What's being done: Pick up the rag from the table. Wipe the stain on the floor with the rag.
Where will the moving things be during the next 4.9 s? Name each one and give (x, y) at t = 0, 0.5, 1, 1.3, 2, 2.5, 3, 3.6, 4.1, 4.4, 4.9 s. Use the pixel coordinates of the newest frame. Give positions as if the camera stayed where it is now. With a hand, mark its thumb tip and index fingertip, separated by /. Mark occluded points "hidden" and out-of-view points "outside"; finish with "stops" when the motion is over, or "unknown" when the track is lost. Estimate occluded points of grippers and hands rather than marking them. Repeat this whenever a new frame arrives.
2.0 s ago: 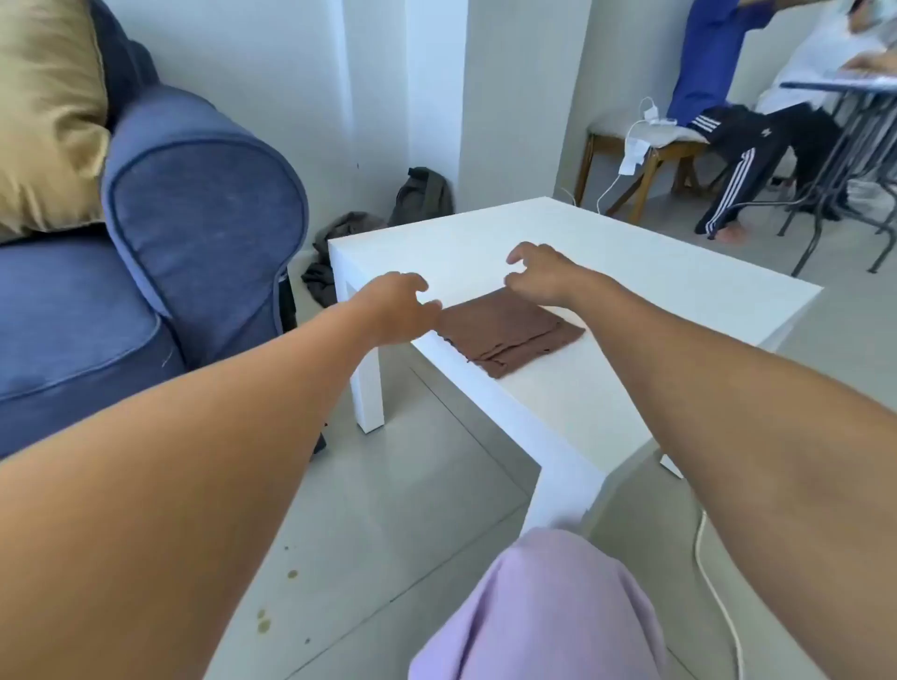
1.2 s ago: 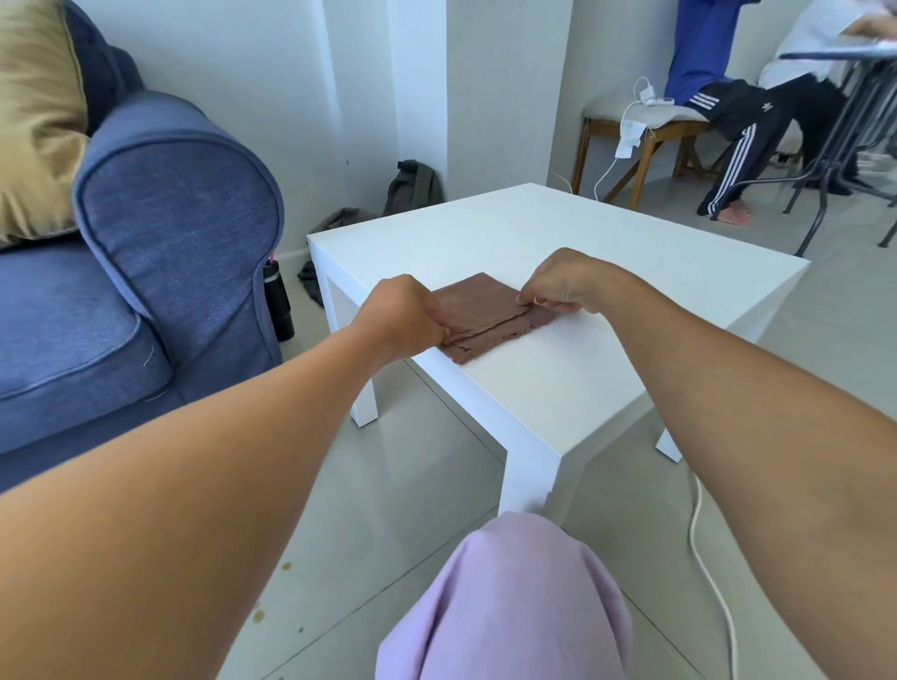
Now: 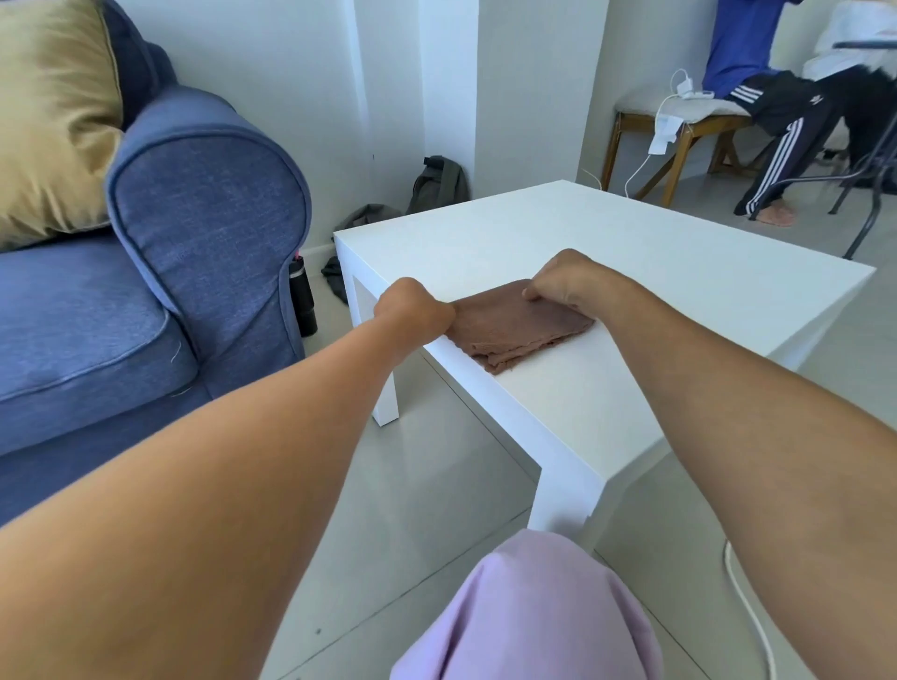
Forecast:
brown folded rag: (516, 324) (433, 299) (142, 444) outside outside outside (28, 617) outside outside outside outside
left hand: (435, 311)/(429, 309) (351, 289)/(355, 291) (13, 453)/outside outside outside outside outside outside outside outside outside
right hand: (523, 295)/(534, 289) (455, 253)/(454, 234) (182, 402)/(168, 384) (38, 547)/(13, 537) outside/(93, 678) outside outside outside outside outside outside

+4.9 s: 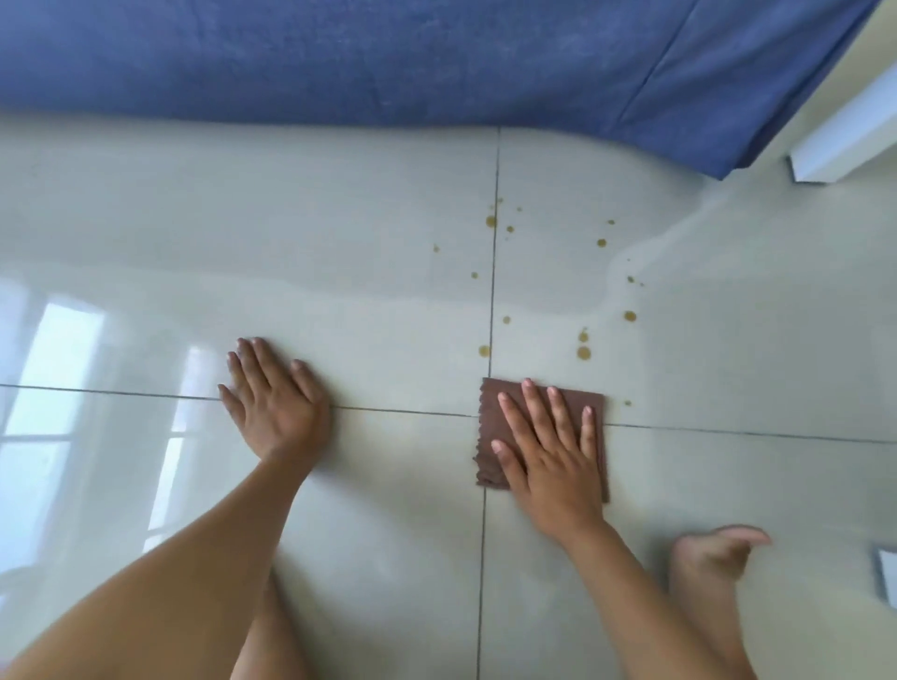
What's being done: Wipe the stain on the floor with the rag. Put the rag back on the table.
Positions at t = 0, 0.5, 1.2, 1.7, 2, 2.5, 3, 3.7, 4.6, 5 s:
brown folded rag: (542, 439) (687, 273) (470, 391) (586, 254) (452, 276) (658, 320) (556, 404) (448, 448) (556, 388) hidden
left hand: (291, 363)/(250, 342) (332, 361)/(287, 337) (333, 357)/(286, 333) (336, 360)/(290, 335) (335, 360)/(289, 335) (332, 359)/(288, 333) (334, 359)/(291, 336) (392, 417)/(399, 398) (394, 356)/(438, 336) unknown
right hand: (504, 438)/(512, 397) (656, 249)/(682, 226) (433, 410)/(430, 368) (550, 242)/(560, 208) (409, 281)/(410, 243) (625, 313)/(634, 277) (509, 384)/(536, 353) (497, 420)/(491, 398) (722, 355)/(672, 337) unknown

